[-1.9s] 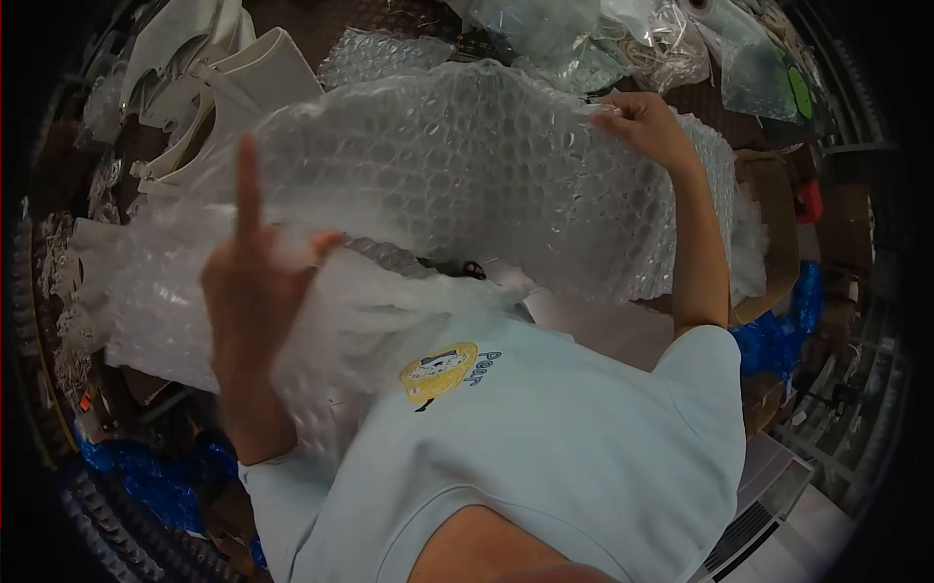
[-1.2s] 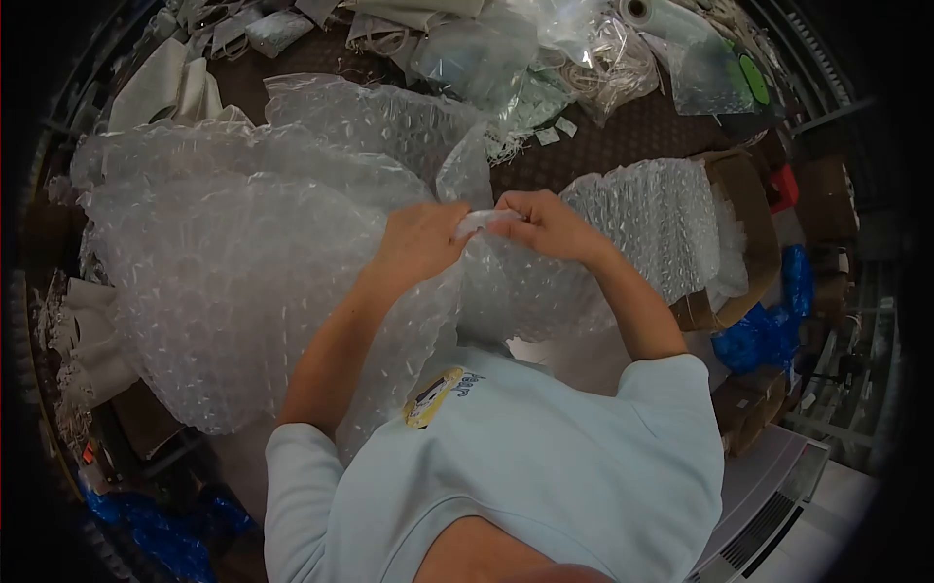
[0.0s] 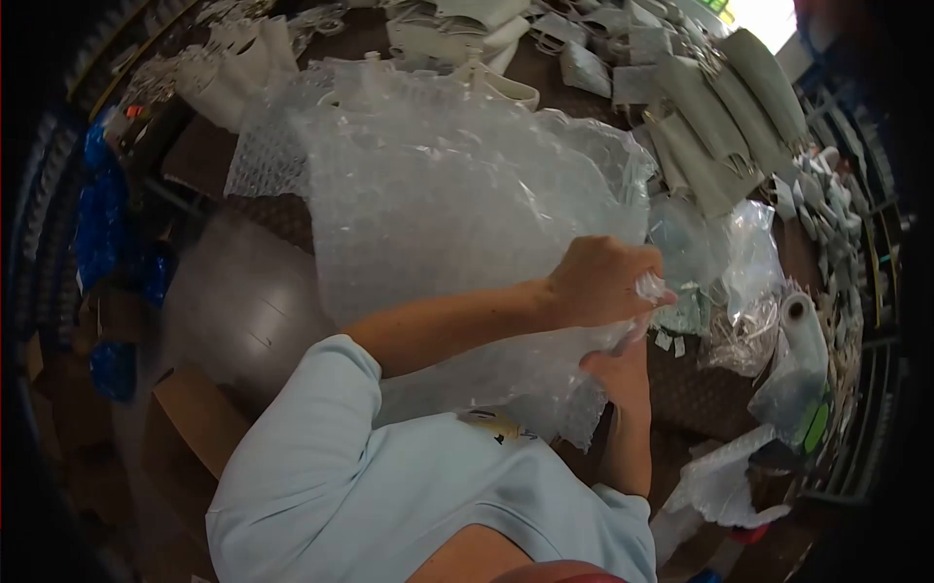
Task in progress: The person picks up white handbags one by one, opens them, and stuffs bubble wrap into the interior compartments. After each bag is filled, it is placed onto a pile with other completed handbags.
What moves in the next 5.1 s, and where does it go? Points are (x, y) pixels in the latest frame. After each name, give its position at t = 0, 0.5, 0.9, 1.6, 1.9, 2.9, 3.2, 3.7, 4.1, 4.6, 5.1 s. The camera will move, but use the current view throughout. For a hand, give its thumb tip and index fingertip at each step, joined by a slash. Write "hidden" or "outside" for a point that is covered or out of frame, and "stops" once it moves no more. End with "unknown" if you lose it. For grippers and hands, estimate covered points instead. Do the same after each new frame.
white handbag: (438, 95) (438, 95) (438, 95) (438, 95) (438, 95) (438, 95) (395, 116) (370, 140) (386, 138) (434, 110) (437, 110)
large stack of bubble wrap sheets: (467, 233) (520, 164) (744, 23) outside (517, 29) stops
bubble wrap sheet: (270, 146) (270, 146) (270, 146) (308, 129) (309, 119) (306, 69) (303, 78) (303, 78) (303, 78) (315, 108) (300, 146)
bubble wrap sheet: hidden (327, 66) (327, 66) (327, 66) (327, 66) (348, 10) (341, 20) stops
bubble wrap sheet: hidden hidden (423, 80) (423, 80) (423, 80) (321, 7) (308, 35) stops
left hand: (659, 305)/(645, 280) (578, 263)/(611, 181) (275, 111)/(281, 105) (320, 185)/(309, 161) (333, 183)/(320, 147) (329, 82)/(334, 89) (323, 98)/(328, 72) (352, 133)/(370, 126) (283, 70)/(318, 84) (305, 139)/(301, 146) (280, 220)/(284, 213)
right hand: (592, 362)/(619, 276) (747, 311)/(766, 308) unknown

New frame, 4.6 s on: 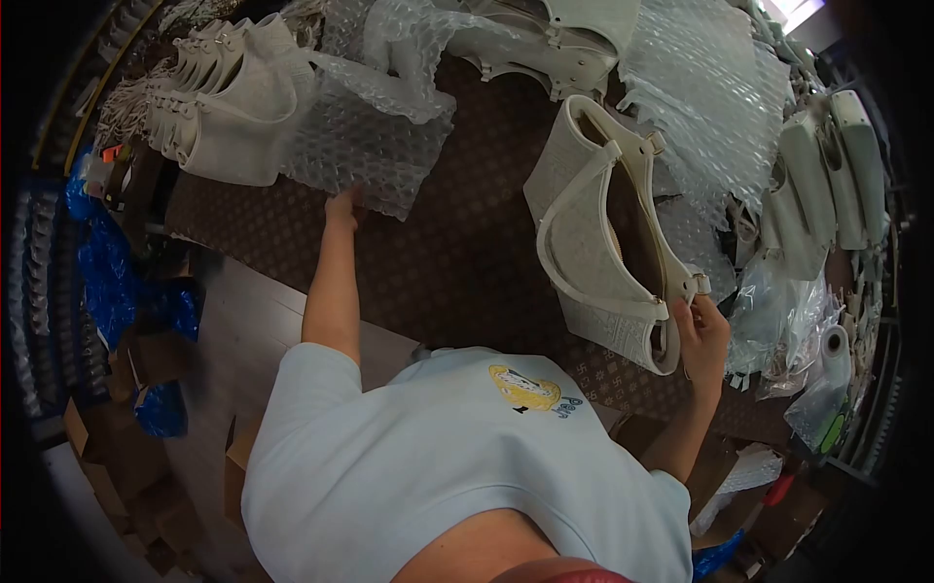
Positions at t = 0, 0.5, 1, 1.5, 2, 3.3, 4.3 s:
white handbag: (613, 240) (614, 239) (614, 239) (614, 239) (586, 298) (574, 302) (557, 311)
bubble wrap sheet: (365, 143) (393, 247) (374, 245) (762, 351) (770, 400) (800, 395) (569, 342)
left hand: (359, 187)/(351, 190) (368, 318)/(364, 300) (403, 287)/(379, 262) (495, 122)/(515, 106) (525, 297)/(544, 282) (574, 358)/(544, 327) (546, 374)/(546, 357)
right hand: (676, 304)/(680, 310) (476, 242)/(484, 207) (402, 327)/(414, 259) (809, 358)/(806, 331) (763, 350)/(749, 321) (815, 320)/(793, 298) (539, 300)/(524, 279)

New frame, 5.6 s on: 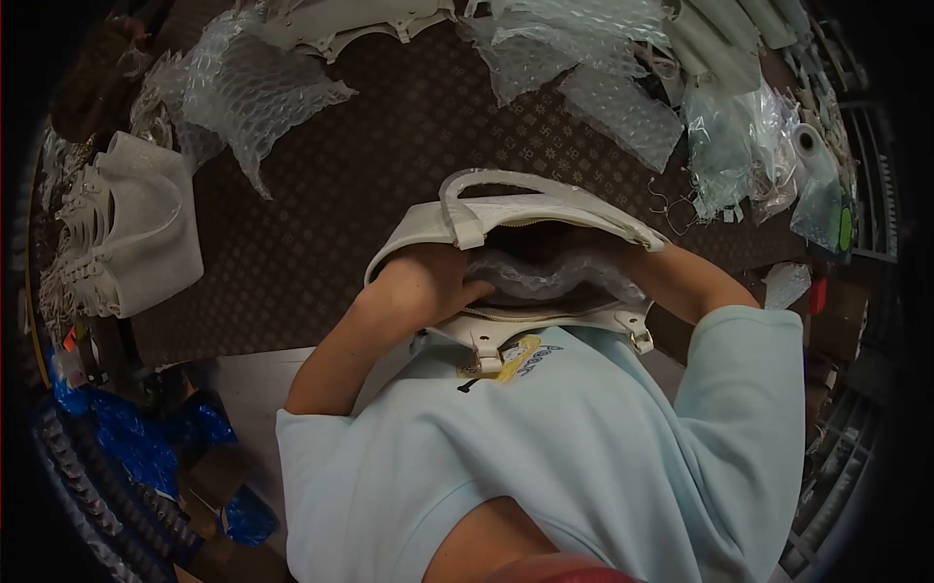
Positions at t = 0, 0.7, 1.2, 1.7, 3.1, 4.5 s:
white handbag: (518, 262) (517, 232) (522, 171) (528, 182) (528, 182) (531, 212)
bubble wrap sheet: (547, 277) (512, 246) (461, 159) (461, 159) hidden hidden
bubble wrap sheet: (260, 95) (260, 95) (252, 88) (318, 234) (284, 276) (627, 99)
left hand: (479, 293)/(454, 266) (491, 256)/(469, 225) (283, 138)/(251, 119) (394, 320)/(397, 308) (243, 324)/(226, 299) (496, 205)/(480, 195)
right hand: (512, 264)/(497, 236) (559, 294)/(522, 231) (580, 227)/(557, 160) (487, 271)/(460, 226) (341, 217)/(340, 177) (646, 181)/(637, 154)

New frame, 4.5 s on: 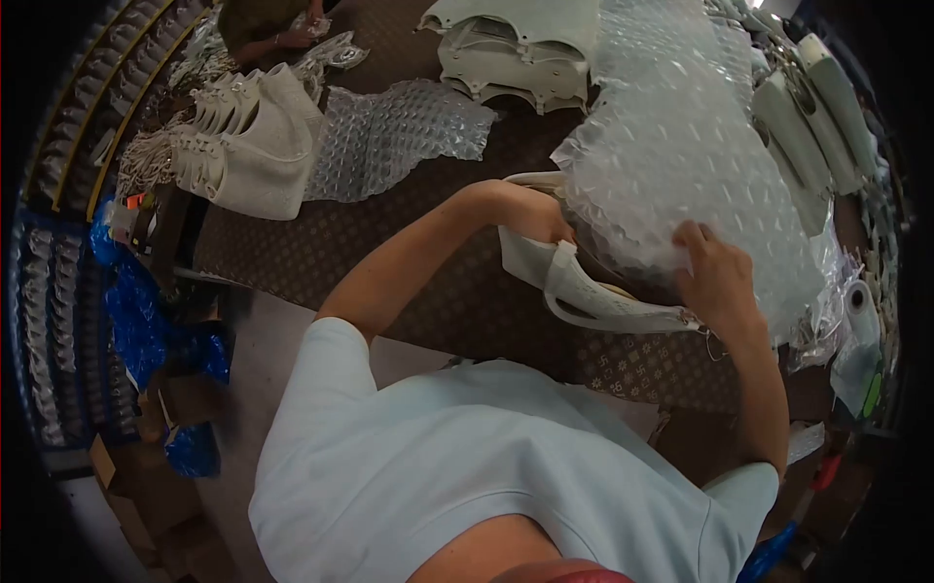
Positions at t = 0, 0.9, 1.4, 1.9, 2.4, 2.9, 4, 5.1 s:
white handbag: (591, 277) (612, 339) (613, 272) (604, 274) (599, 286) (605, 307) (616, 290) (578, 269)
bubble wrap sheet: hidden hidden hidden hidden hidden hidden (579, 272) (550, 264)
bubble wrap sheet: (686, 197) (620, 207) (591, 234) (603, 239) (612, 248) (621, 273) (626, 256) (583, 236)
left hand: (567, 253)/(557, 246) (592, 283)/(593, 272) (555, 269)/(555, 255) (557, 232)/(563, 206) (562, 249)/(564, 232) (544, 276)/(550, 269) (543, 209)/(554, 199) (468, 196)/(480, 182)
right hand: (686, 267)/(683, 241) (635, 294)/(617, 273) (537, 297)/(532, 288) (525, 261)/(519, 254) (533, 269)/(524, 256) (585, 329)/(575, 314) (618, 334)/(629, 327) (595, 299)/(570, 286)

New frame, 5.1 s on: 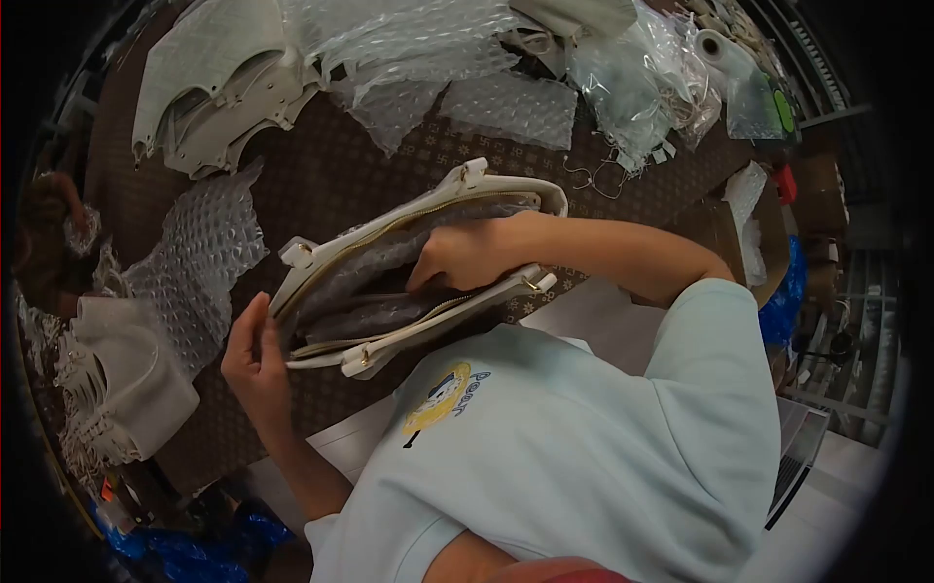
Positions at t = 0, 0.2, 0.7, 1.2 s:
white handbag: (409, 274) (420, 285) (434, 278) (428, 276)
bubble wrap sheet: (372, 315) (381, 317) (415, 306) (401, 306)
bubble wrap sheet: (379, 255) (406, 256) (444, 250) (438, 246)
left hand: (261, 319)/(259, 295) (265, 355)/(298, 310) (358, 288)/(366, 292) (398, 317)/(372, 286)
right hand: (447, 286)/(416, 292) (518, 238)/(483, 238) (540, 143)/(546, 96) (507, 125)/(503, 96)

